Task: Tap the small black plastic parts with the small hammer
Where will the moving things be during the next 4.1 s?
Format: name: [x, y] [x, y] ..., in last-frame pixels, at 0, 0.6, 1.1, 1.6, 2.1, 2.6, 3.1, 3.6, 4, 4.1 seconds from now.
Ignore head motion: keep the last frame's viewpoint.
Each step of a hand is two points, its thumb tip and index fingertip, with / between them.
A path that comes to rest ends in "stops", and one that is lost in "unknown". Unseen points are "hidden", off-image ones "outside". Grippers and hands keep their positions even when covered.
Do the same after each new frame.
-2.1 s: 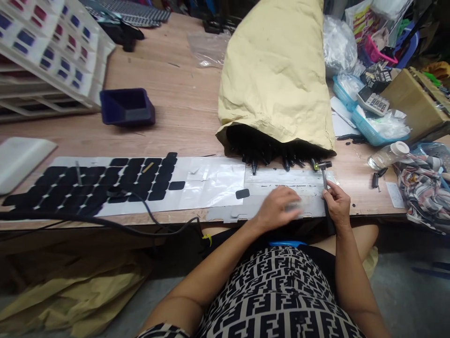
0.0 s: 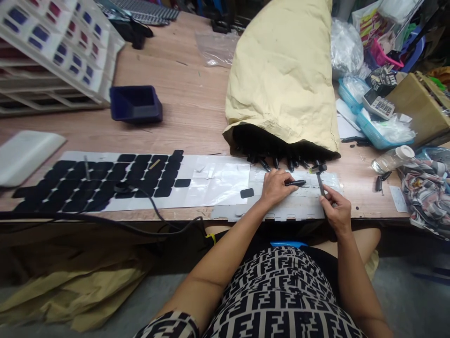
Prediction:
small hammer: [323, 192] [328, 191] [327, 192] [327, 191] [321, 193] [307, 197] [322, 191] stops
small black plastic part: [265, 165] [265, 165] [266, 168] [294, 181] [295, 180] [291, 179] [295, 180] hidden hidden hidden
left hand: [297, 186]/[294, 184] [302, 237]/[305, 228] [260, 168]/[268, 165] [295, 185]/[295, 180] [295, 184]/[294, 179] [296, 184]/[296, 179] [295, 183]/[295, 180] [301, 238]/[304, 238] [300, 229]/[307, 233] [306, 232]/[308, 230]
right hand: [322, 197]/[322, 185] [325, 191]/[325, 181] [325, 192]/[324, 181] [325, 192]/[325, 182] [319, 198]/[319, 185] [307, 203]/[305, 190] [320, 194]/[321, 183] stops

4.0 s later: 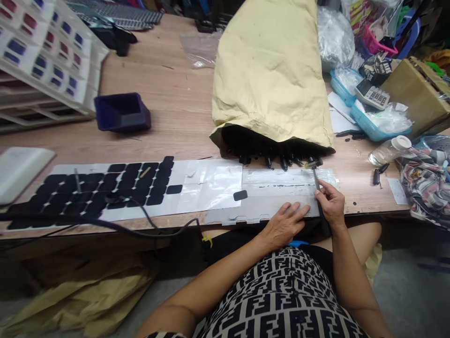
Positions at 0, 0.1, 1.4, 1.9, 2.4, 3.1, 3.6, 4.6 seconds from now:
small hammer: [318, 189] [317, 190] [308, 193] [303, 193] [314, 189] [317, 190] [315, 190] [305, 192]
small black plastic part: [269, 162] [269, 162] [287, 178] [285, 177] [289, 177] hidden hidden hidden
small black plastic part: hidden hidden hidden hidden [283, 162] [283, 162] [282, 161] [286, 178]
left hand: [297, 228]/[304, 231] [302, 231]/[305, 228] [289, 181]/[288, 176] [289, 180]/[289, 176] [289, 180]/[288, 176] [298, 234]/[298, 233] [291, 162]/[282, 165] [290, 181]/[288, 177]
right hand: [316, 191]/[315, 180] [316, 191]/[315, 180] [309, 199]/[307, 185] [303, 199]/[300, 185] [312, 193]/[313, 181] [315, 193]/[315, 182] [314, 194]/[313, 182] [306, 198]/[303, 184]

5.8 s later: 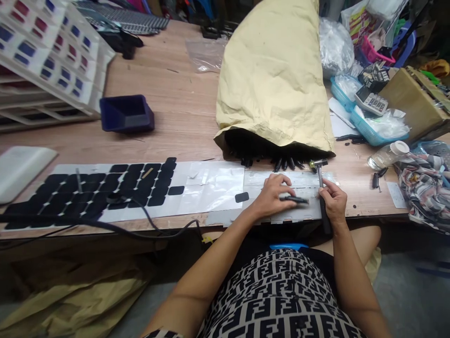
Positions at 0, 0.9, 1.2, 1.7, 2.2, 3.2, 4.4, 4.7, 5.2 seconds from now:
small hammer: [322, 190] [318, 189] [319, 189] [317, 190] [305, 194] [318, 188] [319, 190] [318, 190] [314, 192]
small black plastic part: [278, 165] [280, 166] [278, 166] [290, 180] [286, 180] [288, 179] hidden hidden hidden
small black plastic part: [284, 164] [284, 164] [284, 164] [284, 164] [284, 164] [284, 164] [283, 165] [278, 169] [291, 177]
left hand: [296, 204]/[295, 198] [285, 168]/[279, 167] [278, 169]/[274, 169] [289, 183]/[290, 179] [288, 182]/[289, 178] [288, 181]/[290, 178] [289, 168]/[284, 164] [277, 173]/[277, 171] [289, 181]/[289, 176]
right hand: [320, 187]/[319, 178] [316, 190]/[315, 180] [316, 190]/[316, 180] [316, 191]/[315, 180] [307, 199]/[304, 186] [317, 190]/[317, 179] [317, 191]/[316, 181] [317, 191]/[316, 181] [312, 196]/[311, 184]

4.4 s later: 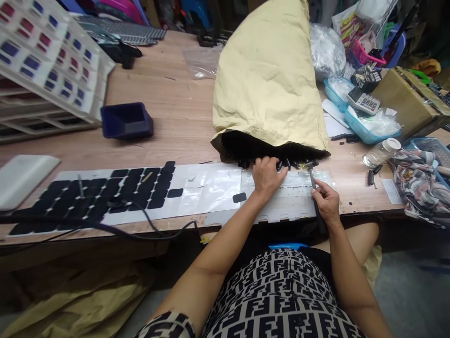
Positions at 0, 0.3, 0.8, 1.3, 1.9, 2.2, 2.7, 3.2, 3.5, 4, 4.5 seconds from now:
small hammer: [314, 189] [314, 189] [309, 190] [296, 193] [313, 185] [317, 187] [317, 188] [314, 188] [315, 188] [310, 189] [296, 193]
small black plastic part: [279, 165] [275, 169] [287, 177] [280, 177] [286, 177] [295, 202] hidden hidden hidden hidden hidden
small black plastic part: [288, 164] [288, 164] [288, 164] [288, 164] [288, 164] [288, 164] [288, 164] [288, 164] [282, 165] [286, 178] [284, 179]
left hand: [285, 168]/[280, 164] [274, 174]/[273, 172] [286, 181]/[285, 176] [285, 181]/[284, 177] [285, 181]/[284, 176] [292, 207]/[292, 202] [298, 228]/[301, 226] [293, 175]/[286, 175] [282, 170]/[279, 170] [285, 182]/[284, 178] [285, 182]/[284, 177]
right hand: [312, 189]/[312, 180] [312, 190]/[312, 180] [308, 194]/[307, 183] [298, 197]/[294, 185] [311, 188]/[311, 177] [315, 185]/[315, 176] [314, 186]/[312, 178] [313, 187]/[311, 178] [313, 187]/[312, 178] [309, 193]/[307, 181] [298, 197]/[294, 186]

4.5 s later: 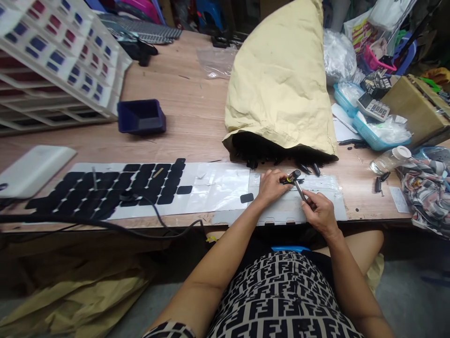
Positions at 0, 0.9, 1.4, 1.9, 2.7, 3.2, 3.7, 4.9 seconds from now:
small hammer: [303, 196] [322, 190] [320, 193] [321, 192] [312, 194] [305, 196] [321, 190] [331, 193]
small black plastic part: [290, 181] [307, 230] hidden hidden hidden hidden hidden hidden
small black plastic part: hidden [304, 169] [304, 169] [305, 170] [292, 181] [289, 181] [291, 181] [317, 225]
left hand: [291, 185]/[291, 180] [302, 228]/[304, 225] [310, 224]/[312, 222] [301, 173]/[304, 171] [292, 186]/[291, 181] [292, 185]/[291, 180] [292, 185]/[290, 181] [315, 233]/[318, 228]
right hand: [305, 201]/[301, 190] [320, 190]/[318, 181] [318, 191]/[317, 183] [319, 191]/[318, 182] [312, 198]/[310, 186] [306, 201]/[302, 189] [319, 192]/[319, 182] [330, 191]/[329, 182]

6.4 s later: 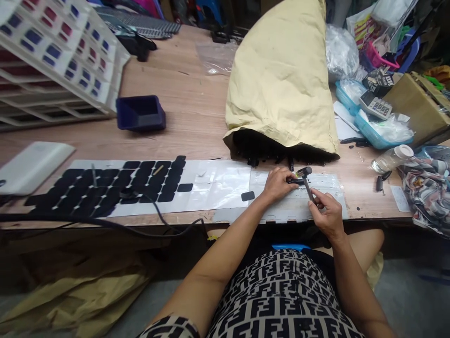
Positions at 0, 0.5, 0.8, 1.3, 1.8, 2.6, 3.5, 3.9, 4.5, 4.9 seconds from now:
small hammer: [311, 195] [312, 196] [322, 190] [328, 190] [327, 191] [326, 191] [309, 198] [315, 196] [328, 191] [326, 192]
small black plastic part: [295, 181] [295, 181] [297, 181] [319, 252] hidden hidden hidden hidden hidden hidden
small black plastic part: [291, 163] [291, 163] [291, 163] [291, 163] [291, 163] [288, 178] [292, 182] [295, 183] [317, 256] hidden
left hand: [298, 185]/[296, 181] [297, 184]/[296, 181] [297, 185]/[296, 181] [317, 256]/[318, 251] [306, 251]/[306, 240] [288, 182]/[288, 179] [296, 186]/[294, 182] [296, 187]/[294, 183] [317, 262]/[316, 254] [306, 251]/[307, 235]
right hand: [311, 201]/[308, 188] [313, 201]/[310, 188] [321, 193]/[320, 182] [326, 188]/[325, 179] [325, 189]/[323, 180] [324, 189]/[323, 180] [310, 203]/[306, 191] [316, 201]/[313, 190] [325, 190]/[324, 181] [324, 192]/[323, 181]

